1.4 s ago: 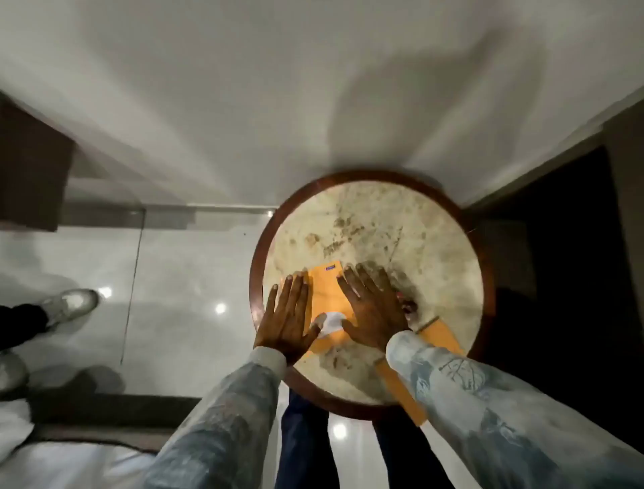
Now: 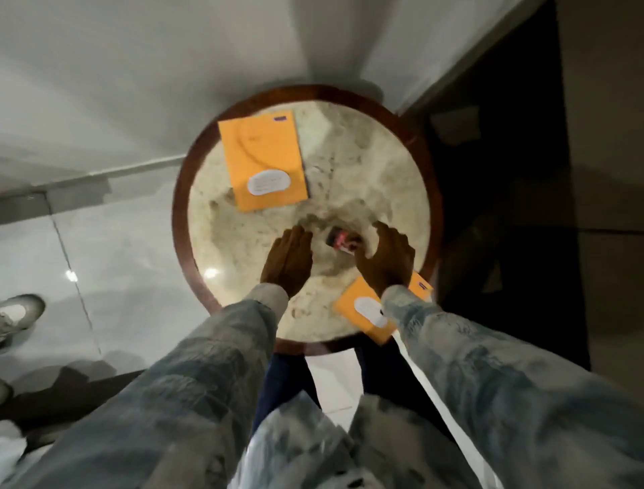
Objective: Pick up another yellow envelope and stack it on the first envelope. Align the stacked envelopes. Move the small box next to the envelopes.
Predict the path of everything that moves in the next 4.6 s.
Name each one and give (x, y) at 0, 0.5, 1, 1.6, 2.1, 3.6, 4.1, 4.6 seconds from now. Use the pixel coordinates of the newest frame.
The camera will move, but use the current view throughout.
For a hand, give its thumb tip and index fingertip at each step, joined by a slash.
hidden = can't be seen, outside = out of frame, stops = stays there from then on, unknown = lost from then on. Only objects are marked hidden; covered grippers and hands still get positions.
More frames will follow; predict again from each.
yellow envelope with white label: (263, 161) (263, 161) (263, 161) (268, 156) (273, 136) (270, 150) stops
yellow envelope with white label: (382, 301) (390, 297) (288, 173) (271, 159) (273, 143) (271, 151) stops
small red and black box: (344, 240) (344, 240) (344, 240) (344, 240) (344, 240) (348, 228) (351, 176) (349, 125)
left hand: (306, 252)/(306, 233) (359, 297)/(352, 289) (259, 179)/(250, 187) (244, 169)/(235, 153) (246, 157)/(238, 143) (275, 170)/(269, 156) (292, 171)/(273, 140) (291, 173)/(274, 141)
right hand: (360, 251)/(375, 227) (392, 306)/(411, 310) (306, 176)/(320, 167) (283, 139)/(296, 137) (293, 147)/(306, 135) (344, 246)/(354, 204) (342, 189)/(357, 163) (341, 136)/(354, 113)

